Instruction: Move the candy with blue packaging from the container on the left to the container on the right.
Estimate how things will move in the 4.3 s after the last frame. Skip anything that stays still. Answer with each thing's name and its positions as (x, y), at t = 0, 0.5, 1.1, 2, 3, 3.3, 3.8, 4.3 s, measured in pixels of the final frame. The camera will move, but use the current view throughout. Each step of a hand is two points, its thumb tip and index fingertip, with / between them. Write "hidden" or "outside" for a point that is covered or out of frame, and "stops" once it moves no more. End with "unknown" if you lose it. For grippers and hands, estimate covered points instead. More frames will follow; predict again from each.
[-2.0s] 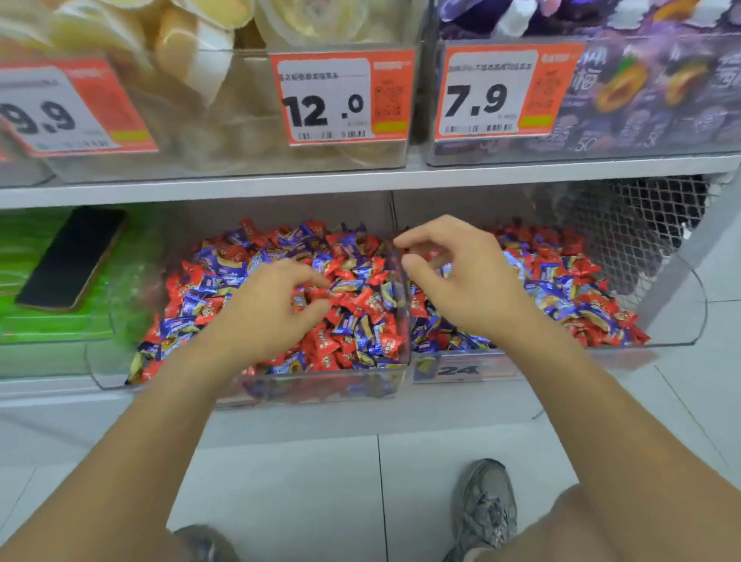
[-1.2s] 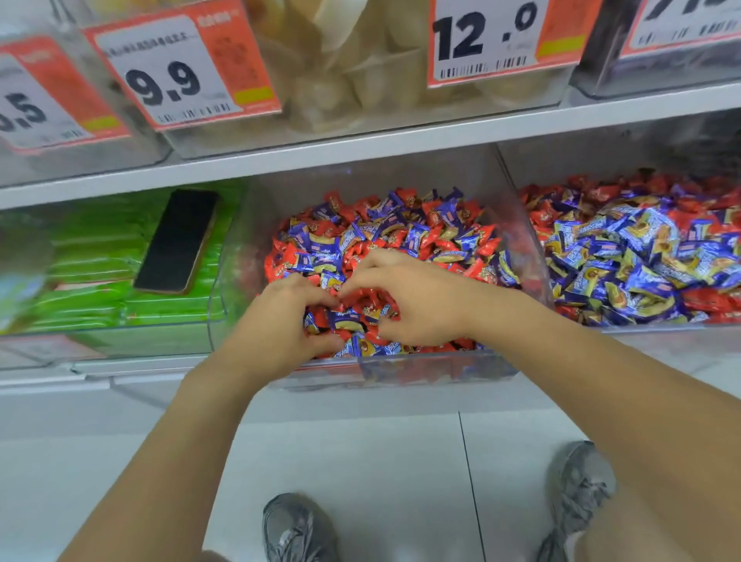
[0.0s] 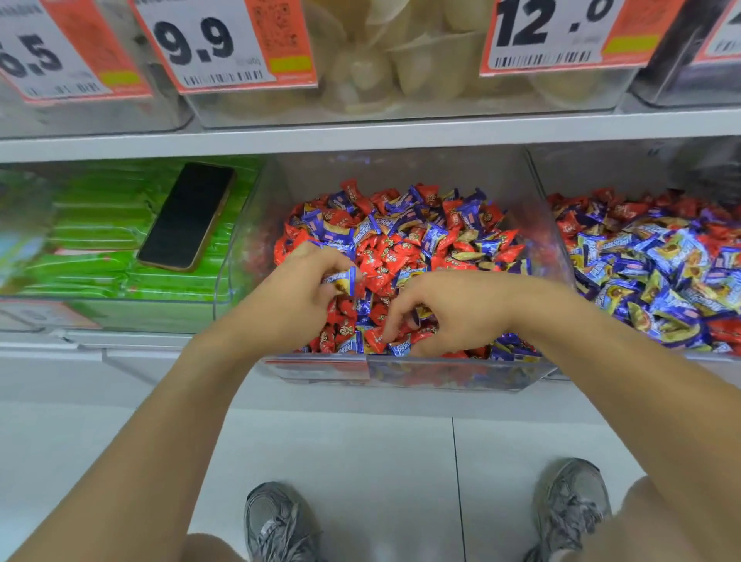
bunch of blue-wrapped candies: (342, 282) (336, 317) (323, 306) (331, 288) (352, 318) (391, 266) (706, 228) hidden
bunch of blue-wrapped candies: hidden (394, 275) (373, 292) (396, 306) (438, 288) (475, 261) outside hidden
left hand: (329, 280)/(355, 281) (359, 349)/(362, 313) (318, 284)/(344, 297) (341, 283)/(347, 281) (366, 342)/(357, 314) (423, 285)/(393, 271) outside/(728, 210) (506, 300)/(503, 256)
right hand: (406, 352)/(384, 341) (379, 282)/(373, 286) (351, 315)/(366, 289) (391, 312)/(358, 325) (421, 312)/(410, 288) (466, 282)/(451, 248) (733, 227)/(716, 206) (641, 245)/(619, 222)

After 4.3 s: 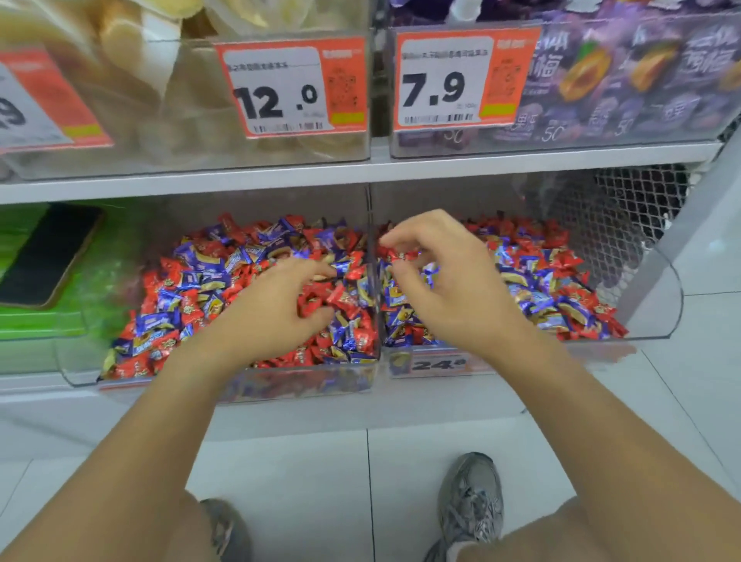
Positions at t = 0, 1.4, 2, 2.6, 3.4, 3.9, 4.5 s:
bunch of blue-wrapped candies: hidden hidden (265, 317) (248, 283) (192, 257) (182, 287) (174, 285)
bunch of blue-wrapped candies: hidden (317, 282) (313, 305) (314, 261) (290, 255) (280, 244) (221, 291)
left hand: (333, 313)/(334, 275) (279, 317)/(284, 280) (270, 299)/(259, 300) (236, 281)/(250, 285) (199, 257)/(189, 252) (195, 304)/(178, 284) (183, 297)/(165, 276)
right hand: (403, 261)/(384, 244) (325, 292)/(311, 296) (300, 322)/(309, 309) (316, 255)/(304, 268) (297, 246)/(305, 252) (269, 253)/(285, 251) (207, 324)/(211, 295)

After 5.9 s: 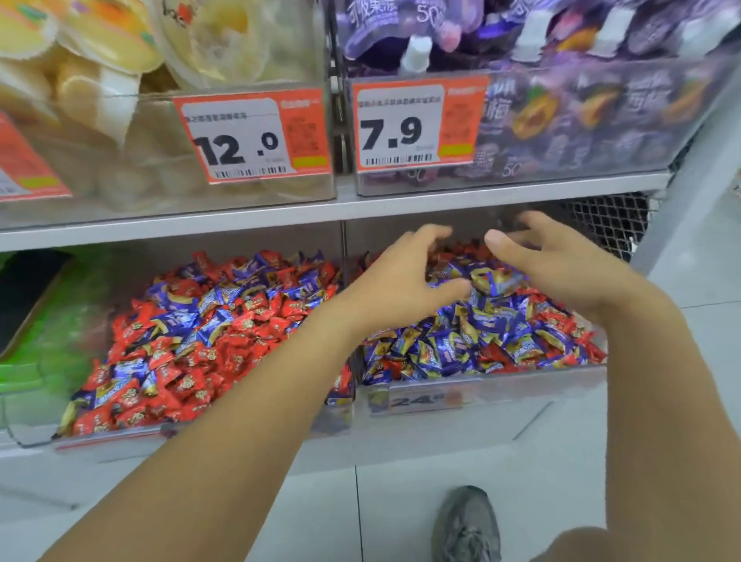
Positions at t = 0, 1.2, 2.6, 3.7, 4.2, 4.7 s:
bunch of blue-wrapped candies: hidden (173, 337) (118, 346) (132, 329) (339, 260) hidden
bunch of blue-wrapped candies: hidden hidden (204, 321) (213, 303) (394, 264) hidden
left hand: (469, 288)/(452, 230) (186, 350)/(182, 319) (99, 317)/(120, 342) (103, 321)/(116, 348) (329, 263)/(334, 261) (312, 312)/(330, 286)
right hand: (483, 234)/(497, 219) (245, 363)/(242, 338) (205, 327)/(222, 314) (195, 323)/(214, 294) (394, 273)/(388, 275) (409, 266)/(401, 254)

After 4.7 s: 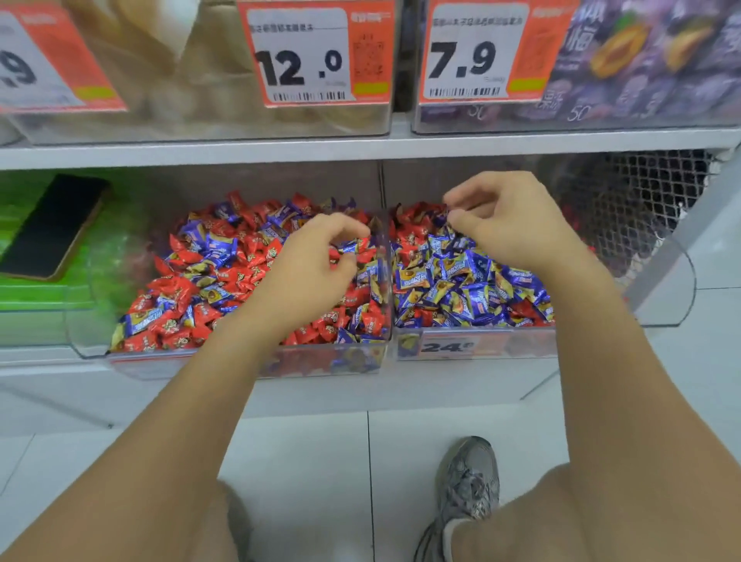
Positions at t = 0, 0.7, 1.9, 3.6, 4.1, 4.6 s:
bunch of blue-wrapped candies: hidden hidden (297, 266) (272, 260) (292, 273) (310, 285)
bunch of blue-wrapped candies: hidden hidden (324, 263) (338, 241) (349, 258) (346, 268)
left hand: (349, 254)/(369, 229) (256, 308)/(254, 291) (298, 285)/(298, 232) (288, 272)/(275, 271) unknown
right hand: (450, 214)/(443, 201) (295, 331)/(302, 259) (322, 280)/(307, 254) (332, 248)/(337, 246) (348, 289)/(334, 259) (343, 286)/(320, 277)

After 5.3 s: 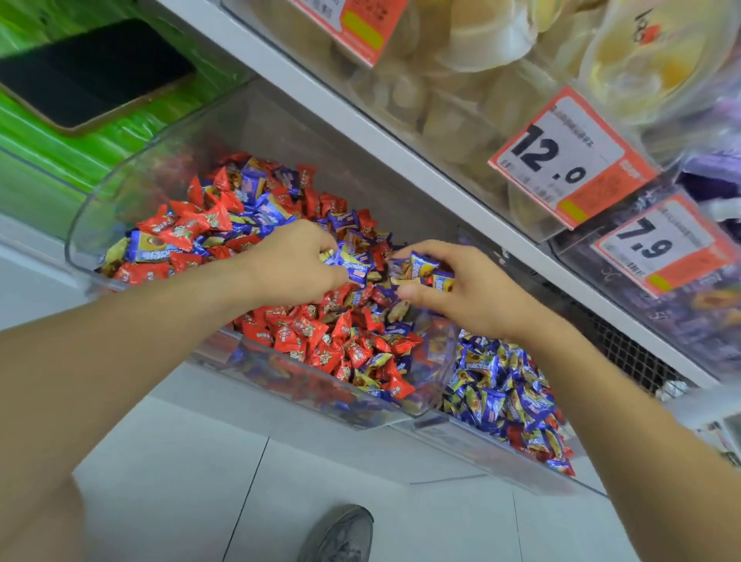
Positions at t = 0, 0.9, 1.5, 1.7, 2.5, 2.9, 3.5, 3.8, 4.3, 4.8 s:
bunch of blue-wrapped candies: (347, 262) (511, 350) hidden hidden hidden hidden hidden hidden hidden hidden
bunch of blue-wrapped candies: (421, 271) (531, 366) hidden hidden hidden hidden hidden hidden hidden hidden
bunch of blue-wrapped candies: hidden hidden hidden hidden (339, 323) (333, 272) (333, 256) (314, 258) (349, 241) hidden
bunch of blue-wrapped candies: hidden hidden hidden hidden hidden hidden (386, 286) (376, 285) (368, 263) (376, 232)
left hand: (349, 270)/(342, 259) (525, 370)/(527, 313) (404, 351)/(411, 322) (402, 357)/(408, 329) (333, 305)/(345, 302) (322, 254)/(317, 257) (361, 261)/(308, 270) (332, 274)/(337, 264) (355, 263)/(356, 233) (326, 212)/(328, 205)
right hand: (398, 290)/(397, 264) (527, 373)/(558, 317) (496, 327)/(493, 308) (498, 329)/(505, 321) (397, 346)/(394, 318) (361, 370)/(359, 323) (375, 305)/(365, 273) (358, 300)/(377, 292) (354, 273)/(366, 265) (374, 235)/(366, 230)

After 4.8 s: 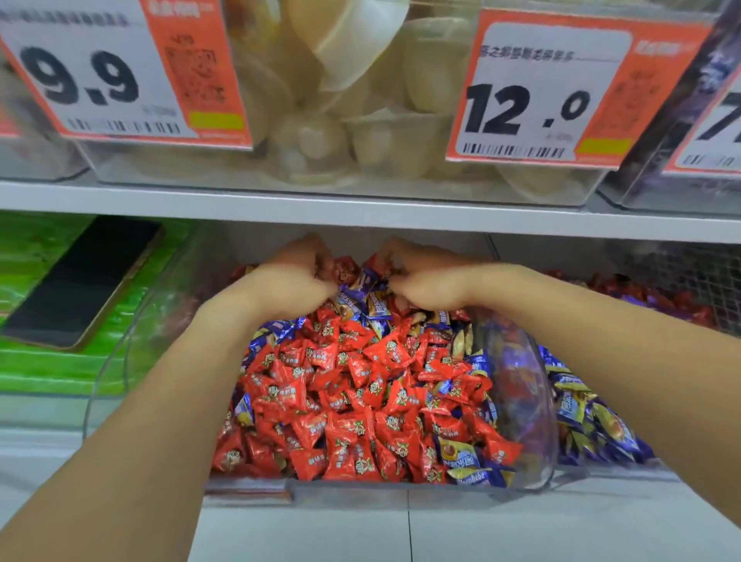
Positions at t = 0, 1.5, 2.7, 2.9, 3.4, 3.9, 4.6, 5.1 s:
bunch of blue-wrapped candies: hidden (357, 308) (373, 291) (376, 288) (377, 299) (383, 301) (543, 308) (612, 335)
bunch of blue-wrapped candies: (391, 273) (407, 289) (495, 290) (523, 279) (538, 306) (540, 311) (646, 352) (706, 349)
left hand: (330, 282)/(328, 275) (369, 318)/(359, 298) (385, 291)/(355, 287) (390, 337)/(389, 268) (398, 313)/(389, 283) (402, 296)/(392, 313) (566, 310)/(550, 341) (653, 379)/(622, 326)
right hand: (389, 279)/(380, 276) (385, 311)/(398, 296) (469, 307)/(469, 298) (495, 293)/(503, 281) (511, 319)/(516, 309) (510, 322)/(514, 308) (618, 361)/(618, 352) (673, 353)/(668, 338)

